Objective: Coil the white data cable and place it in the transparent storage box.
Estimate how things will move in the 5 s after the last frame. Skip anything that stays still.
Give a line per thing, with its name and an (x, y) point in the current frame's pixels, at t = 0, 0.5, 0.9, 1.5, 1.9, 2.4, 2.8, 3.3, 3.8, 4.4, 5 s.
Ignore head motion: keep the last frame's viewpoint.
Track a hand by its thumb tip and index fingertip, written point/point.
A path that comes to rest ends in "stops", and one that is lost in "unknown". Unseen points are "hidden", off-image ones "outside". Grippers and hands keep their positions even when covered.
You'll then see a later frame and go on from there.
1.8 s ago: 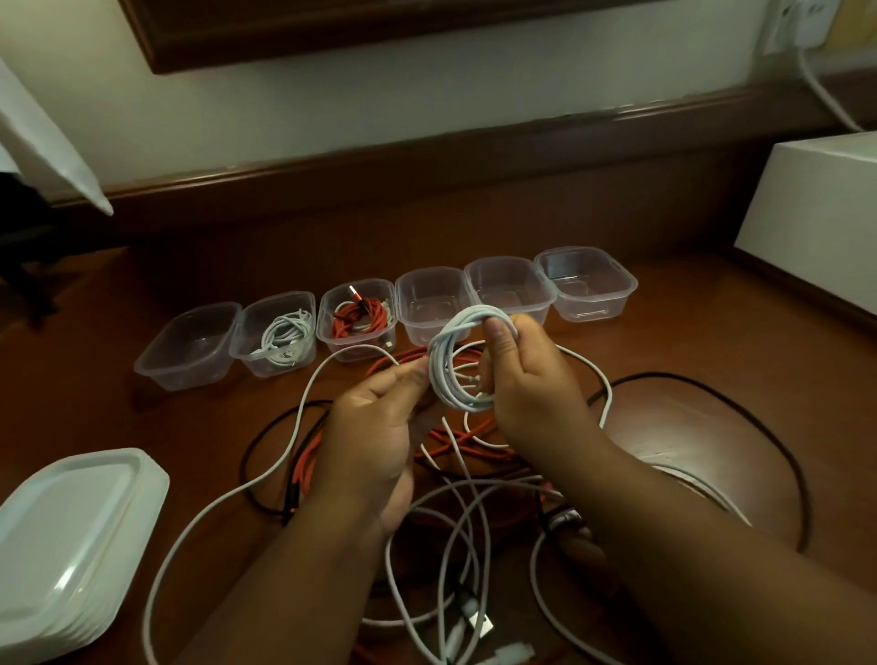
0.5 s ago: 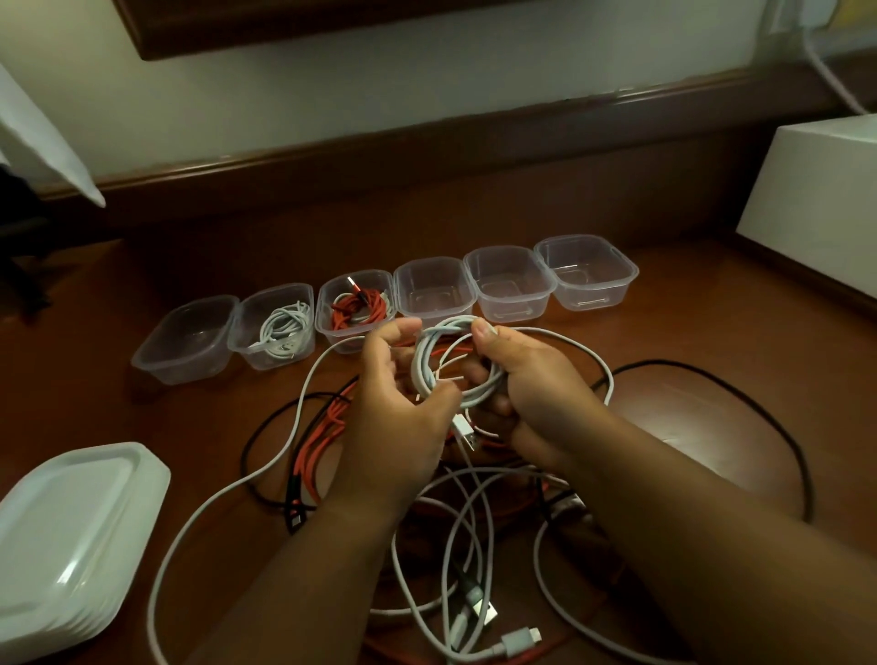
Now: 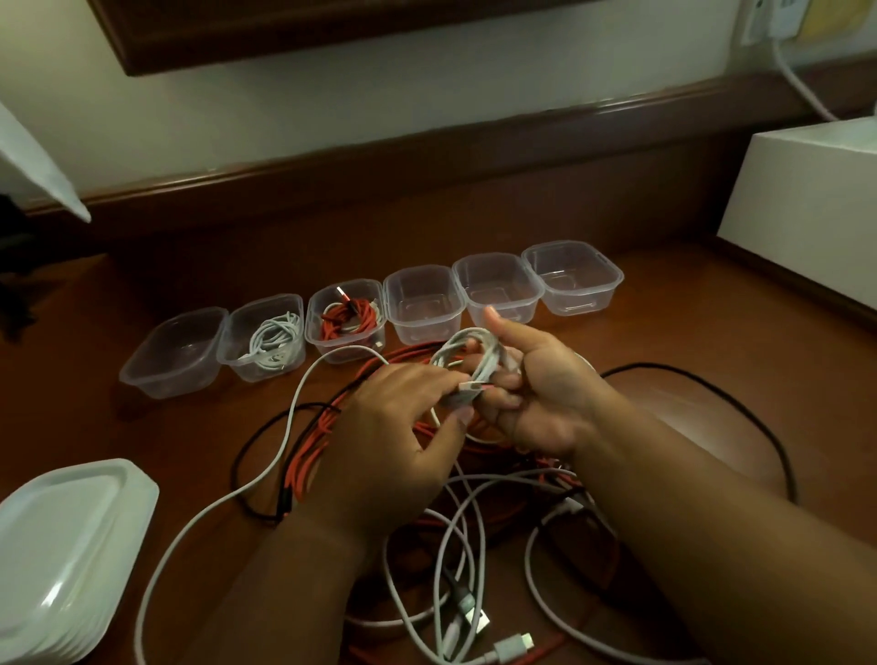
coiled white data cable: (465, 363) (433, 356) (443, 359) (442, 364) (443, 367) (443, 374) (451, 383) (432, 388) (435, 380) (438, 394) (440, 369)
left hand: (466, 401)/(473, 377) (427, 363)/(446, 373) (427, 366)/(436, 345) (431, 371)/(439, 341) (432, 367)/(451, 338) (420, 355)/(431, 343) (436, 370)/(450, 351) (413, 354)/(429, 333) (415, 361)/(423, 348) (429, 384)/(444, 375) (448, 380)/(444, 352)
right hand: (476, 312)/(471, 347) (436, 350)/(422, 368) (435, 359)/(418, 364) (444, 359)/(437, 373) (451, 355)/(425, 363) (432, 366)/(422, 363) (430, 372)/(429, 372) (446, 370)/(419, 370) (441, 371)/(430, 362) (429, 388)/(429, 384) (446, 382)/(447, 381)

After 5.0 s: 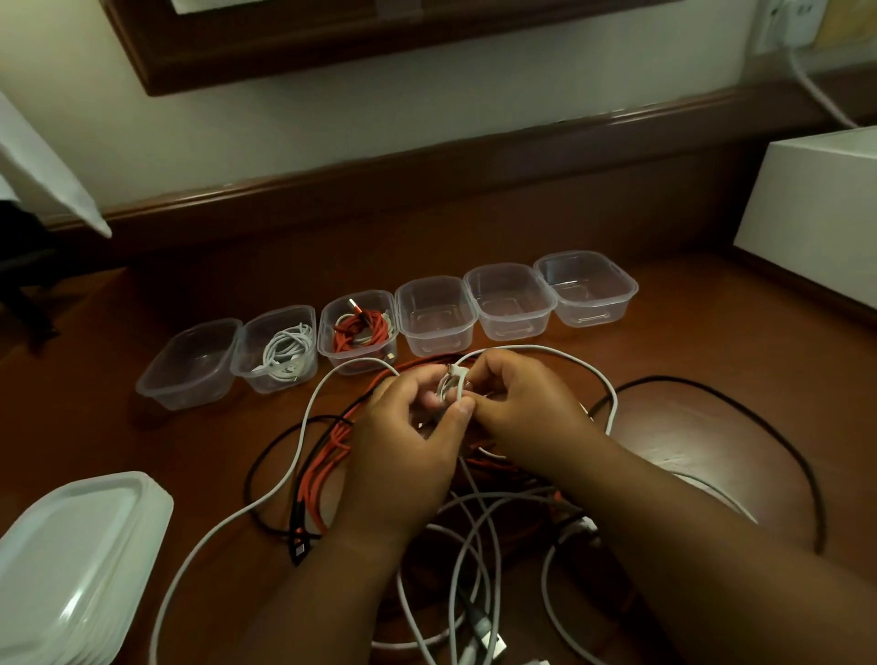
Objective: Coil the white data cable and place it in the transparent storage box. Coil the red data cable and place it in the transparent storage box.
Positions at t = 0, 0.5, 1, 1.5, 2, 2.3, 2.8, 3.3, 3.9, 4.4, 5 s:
coiled white data cable: (454, 384) (446, 373) (442, 380) (436, 371) (373, 336) (408, 285) (448, 305) (436, 327) stops
long red data cable: (323, 466) (323, 466) (323, 466) (323, 466) (323, 466) (323, 466) (323, 466) (323, 466) (383, 458) (372, 476) (246, 558)
left hand: (462, 395)/(458, 367) (442, 384)/(434, 360) (469, 403)/(464, 375) (447, 383)/(434, 353) (348, 352)/(359, 361) (384, 289)/(372, 284) (427, 288)/(427, 282) (437, 369)/(433, 375) (356, 465)/(371, 451) (348, 445)/(359, 412) (280, 374)/(264, 338)
right hand: (459, 396)/(461, 396) (458, 380)/(463, 381) (478, 342)/(469, 362) (462, 362)/(448, 370) (432, 322)/(425, 309) (452, 422)/(461, 399) (452, 423)/(454, 384) (456, 420)/(462, 403) (438, 481)/(423, 432) (389, 465)/(371, 438) (301, 374)/(301, 368)

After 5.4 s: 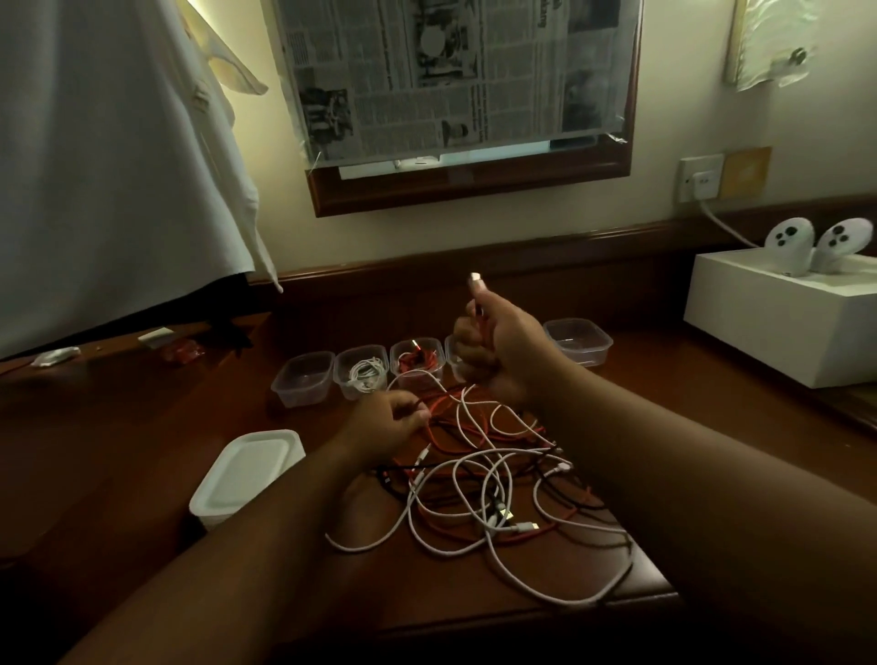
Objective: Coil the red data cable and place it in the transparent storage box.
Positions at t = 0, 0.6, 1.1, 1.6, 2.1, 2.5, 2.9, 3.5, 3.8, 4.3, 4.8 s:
long red data cable: (449, 398) (436, 321) (425, 377) (465, 324) (459, 358) (453, 324) (501, 304) (475, 323) (501, 276) (452, 319) (441, 308)
left hand: (427, 414)/(430, 418) (423, 396)/(426, 420) (419, 322)/(416, 357) (449, 395)/(451, 369) (418, 352)/(419, 357) (432, 383)/(426, 404) (442, 395)/(447, 410) (434, 341)/(440, 354) (446, 372)/(451, 384) (443, 285)/(445, 284) (438, 308)/(441, 303)
right hand: (468, 286)/(465, 317) (515, 246)/(492, 265) (427, 421)/(437, 358) (450, 329)/(443, 348) (466, 370)/(476, 362) (459, 323)/(460, 323) (496, 290)/(483, 299) (470, 315)/(469, 324) (508, 248)/(494, 248) (436, 334)/(464, 304) (441, 306)/(442, 309)

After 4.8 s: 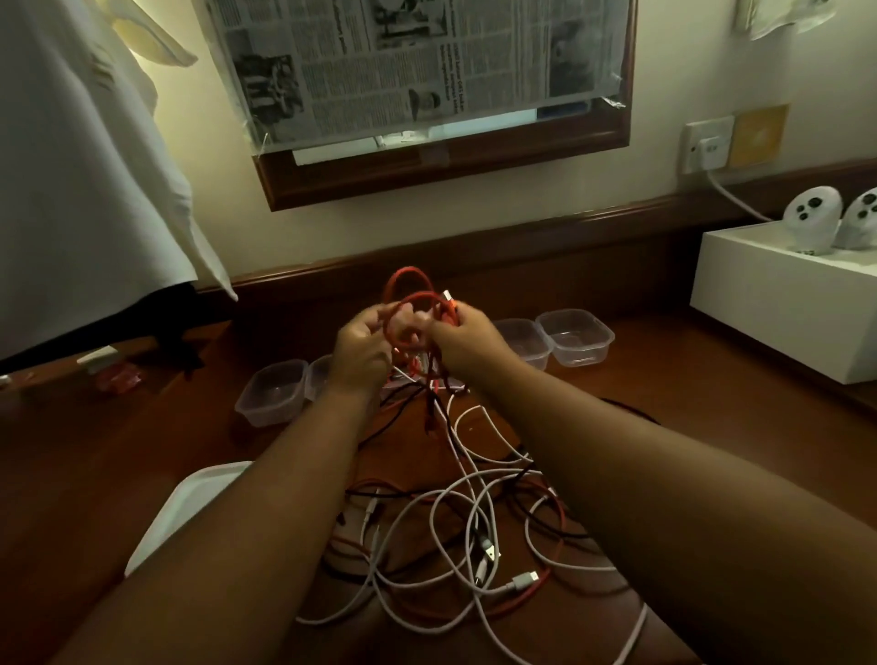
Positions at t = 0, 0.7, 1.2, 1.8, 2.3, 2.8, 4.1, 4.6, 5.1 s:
long red data cable: (418, 313) (483, 255) (435, 296) (449, 248) (500, 257) (543, 239) (474, 325) (517, 262) (581, 213)
left hand: (412, 317)/(415, 310) (402, 325)/(401, 329) (411, 255)/(408, 252) (449, 353)/(464, 366) (388, 260)/(407, 271) (407, 210)/(418, 237) (410, 219)/(407, 249) (383, 217)/(400, 258) (371, 299)/(381, 337)
right hand: (413, 316)/(415, 320) (493, 221)/(478, 231) (420, 282)/(420, 291) (440, 232)/(438, 238) (495, 250)/(485, 246) (542, 215)/(531, 220) (462, 352)/(454, 361) (494, 250)/(490, 258) (583, 184)/(559, 188)

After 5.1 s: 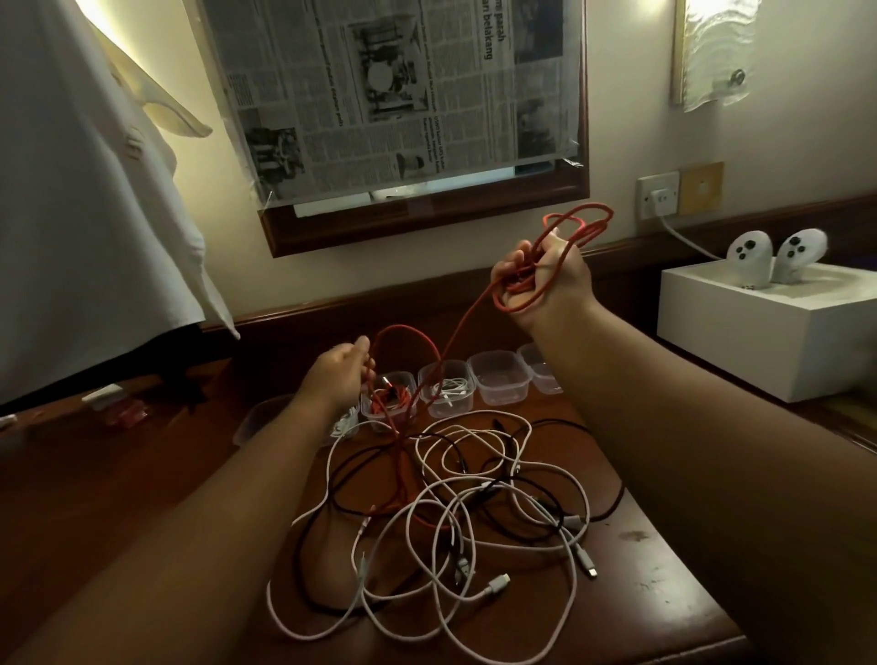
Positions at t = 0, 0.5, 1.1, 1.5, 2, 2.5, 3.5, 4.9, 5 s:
long red data cable: (541, 261) (541, 259) (428, 343) (434, 315) (497, 263) (442, 349) (520, 249) (513, 360) (543, 350)
tangle of white and black cables: (452, 513) (452, 513) (452, 513) (452, 513) (452, 513) (421, 465) (430, 500) stops
left hand: (365, 336)/(374, 369) (421, 414)/(418, 442) (410, 314)/(416, 326) (426, 352)/(428, 343) (430, 407)/(437, 416) (388, 330)/(390, 345) (435, 422)/(442, 434) (328, 368)/(349, 385) (311, 375)/(340, 394)
right hand: (542, 237)/(522, 241) (534, 236)/(520, 238) (403, 363)/(412, 353) (429, 303)/(427, 308) (485, 248)/(485, 240) (433, 358)/(445, 338) (512, 215)/(495, 218) (519, 350)/(525, 343) (546, 340)/(556, 338)

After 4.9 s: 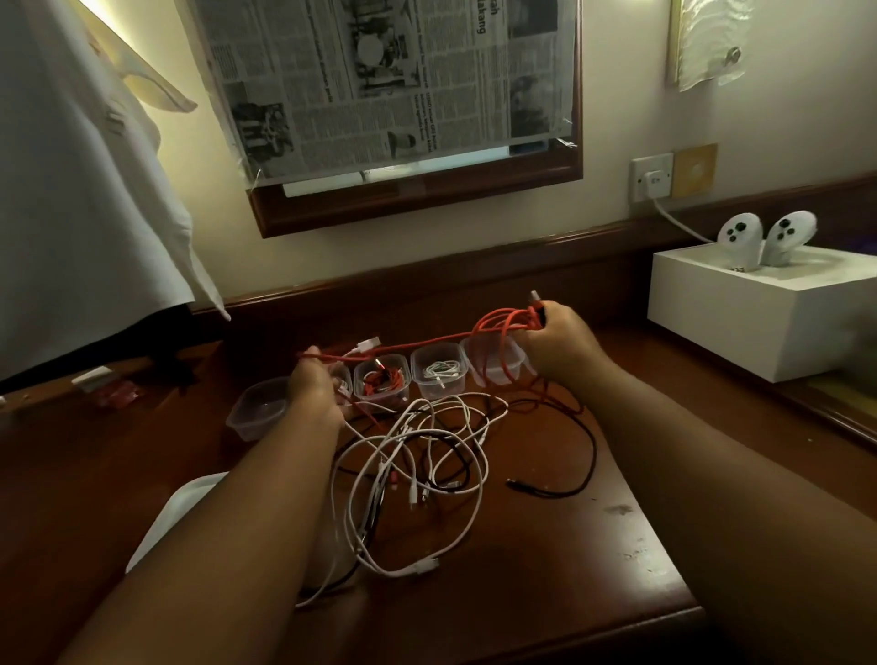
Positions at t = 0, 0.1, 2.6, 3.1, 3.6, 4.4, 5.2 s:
long red data cable: (504, 340) (534, 330) (566, 305) (546, 363) (548, 478) (491, 621) (487, 451)
left hand: (319, 348)/(342, 366) (302, 355)/(332, 375) (427, 390)/(422, 386) (442, 388)/(460, 405) (421, 423)/(448, 449) (423, 383)/(437, 412) (490, 460)/(495, 505)
right hand: (510, 330)/(516, 323) (536, 320)/(546, 318) unknown

